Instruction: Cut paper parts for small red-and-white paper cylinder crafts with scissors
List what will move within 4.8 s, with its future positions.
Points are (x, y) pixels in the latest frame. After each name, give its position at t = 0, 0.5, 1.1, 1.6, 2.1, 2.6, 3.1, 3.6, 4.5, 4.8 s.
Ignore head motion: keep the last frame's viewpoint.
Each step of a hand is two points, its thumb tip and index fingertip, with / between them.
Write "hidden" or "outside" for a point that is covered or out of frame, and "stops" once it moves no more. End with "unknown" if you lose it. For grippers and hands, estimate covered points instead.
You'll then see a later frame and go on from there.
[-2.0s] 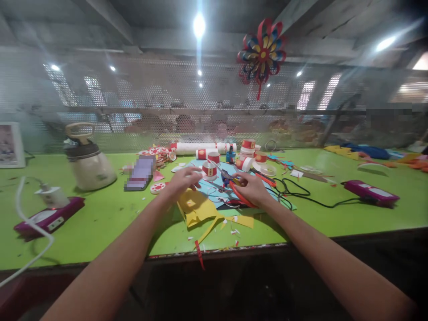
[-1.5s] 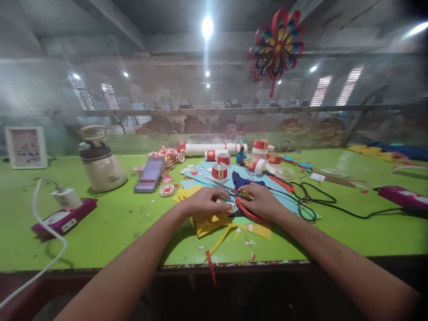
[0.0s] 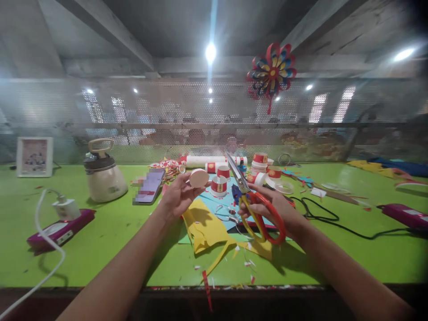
large scissors with red and yellow handles: (249, 196) (245, 206) (244, 212) (241, 220) (244, 215) (250, 205) (249, 205) (248, 207) (247, 211) (245, 211)
small round white paper cup base: (199, 178) (196, 179) (197, 180) (201, 192) (203, 186) (203, 189) (207, 192) (202, 185) stops
left hand: (193, 174)/(200, 173) (193, 171)/(200, 171) (195, 172)/(201, 169) (199, 177)/(211, 184) (203, 179)/(208, 179) (203, 179)/(208, 179) (210, 185)/(214, 186) (202, 182)/(205, 174) stops
right hand: (250, 207)/(240, 188) (243, 219)/(241, 215) (245, 225)/(238, 219) (242, 225)/(232, 215) (245, 221)/(237, 211) (252, 213)/(243, 201) (250, 212)/(242, 201) (251, 216)/(239, 203) (253, 220)/(235, 207) (247, 217)/(235, 207)

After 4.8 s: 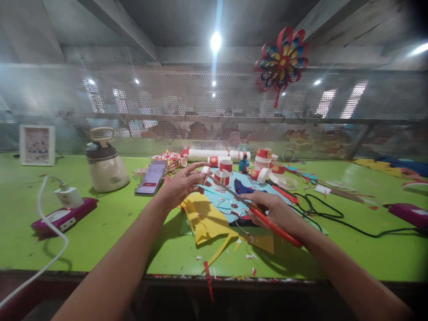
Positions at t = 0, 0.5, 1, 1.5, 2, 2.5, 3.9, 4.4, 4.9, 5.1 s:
left hand: (206, 175)/(210, 166) (208, 176)/(211, 165) (207, 176)/(210, 166) (207, 177)/(211, 166) (206, 177)/(212, 167) (205, 177)/(211, 168) (201, 183)/(210, 171) stops
right hand: (249, 211)/(237, 200) (250, 211)/(236, 199) (251, 212)/(237, 200) (250, 212)/(238, 201) (252, 213)/(238, 203) (255, 216)/(236, 204) (255, 221)/(236, 207) (253, 220)/(237, 213) (254, 221)/(243, 218) (256, 220)/(242, 215)

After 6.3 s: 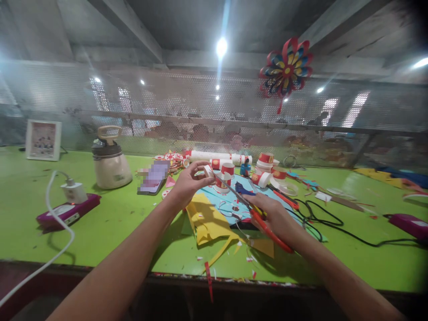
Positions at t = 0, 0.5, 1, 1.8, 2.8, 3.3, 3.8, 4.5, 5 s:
left hand: (215, 179)/(210, 165) (214, 180)/(210, 165) (214, 180)/(211, 165) (215, 180)/(210, 166) (216, 179)/(210, 165) (216, 179)/(210, 165) (217, 180)/(212, 166) (216, 179)/(210, 165) (200, 164)/(208, 170)
right hand: (249, 213)/(238, 199) (250, 215)/(237, 204) (251, 215)/(237, 206) (245, 214)/(235, 204) (247, 214)/(239, 199) (246, 213)/(238, 200) (246, 214)/(238, 200) (248, 213)/(239, 201) (253, 223)/(245, 223)

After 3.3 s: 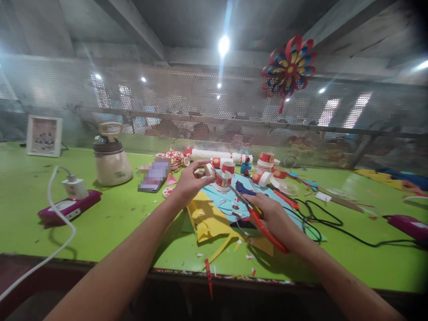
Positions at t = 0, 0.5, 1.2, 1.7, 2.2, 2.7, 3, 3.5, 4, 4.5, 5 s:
large scissors with red and yellow handles: (250, 210) (250, 209) (251, 210) (253, 207) (257, 214) stops
small round white paper cup base: (210, 171) (211, 172) (210, 174) (204, 172) (205, 179) (205, 183) stops
left hand: (217, 177)/(211, 164) (218, 178)/(213, 164) (217, 178)/(211, 163) (202, 162)/(210, 169) (205, 170)/(213, 178) (204, 173)/(214, 182) stops
right hand: (246, 212)/(238, 198) (246, 212)/(239, 199) (248, 211)/(239, 200) (253, 222)/(246, 221) (258, 230)/(246, 227) (264, 225)/(273, 245) (263, 226)/(251, 233) (261, 225)/(257, 241) (258, 226)/(248, 233) (255, 230)/(241, 225) (255, 226)/(248, 232)

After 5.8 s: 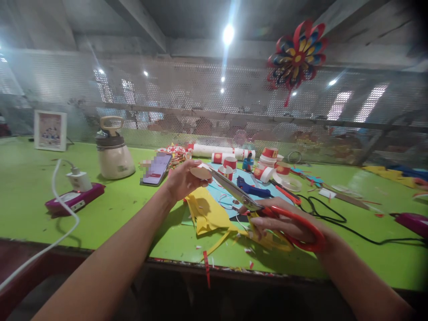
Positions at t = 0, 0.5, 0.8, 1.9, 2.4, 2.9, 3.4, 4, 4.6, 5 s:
left hand: (201, 162)/(209, 169) (200, 163)/(212, 168) (201, 165)/(212, 171) (202, 168)/(216, 177) (203, 168)/(215, 176) stops
right hand: (254, 223)/(241, 217) (259, 219)/(247, 216) (261, 223)/(249, 224) (260, 218)/(241, 218) (256, 215)/(248, 225) (255, 215)/(260, 240) unknown

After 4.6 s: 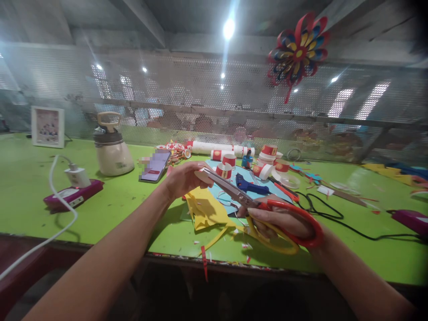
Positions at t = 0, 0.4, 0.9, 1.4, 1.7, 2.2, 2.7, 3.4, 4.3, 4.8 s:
large scissors with red and yellow handles: (251, 203) (251, 203) (252, 203) (251, 203) (252, 201) (251, 202) (251, 202) (251, 202) (256, 191) (250, 201)
small round white paper cup base: (203, 176) (204, 175) (204, 176) (204, 175) (204, 168) (207, 163) (207, 162) (207, 162) (207, 165) (205, 159)
left hand: (202, 166)/(211, 174) (203, 166)/(212, 173) (204, 167)/(215, 174) (206, 166)/(214, 173) (205, 161)/(215, 160) (207, 163)/(215, 155) (208, 165)/(213, 156) (209, 166)/(213, 156) (202, 162)/(210, 155) (200, 155)/(209, 149)
right hand: (249, 211)/(255, 232) (248, 210)/(269, 234) (249, 212)/(263, 233) (248, 213)/(264, 233) (250, 213)/(249, 223) (248, 213)/(251, 218) (247, 211)/(245, 216) (249, 211)/(251, 219) (253, 203)/(247, 200) (246, 206)/(241, 206)

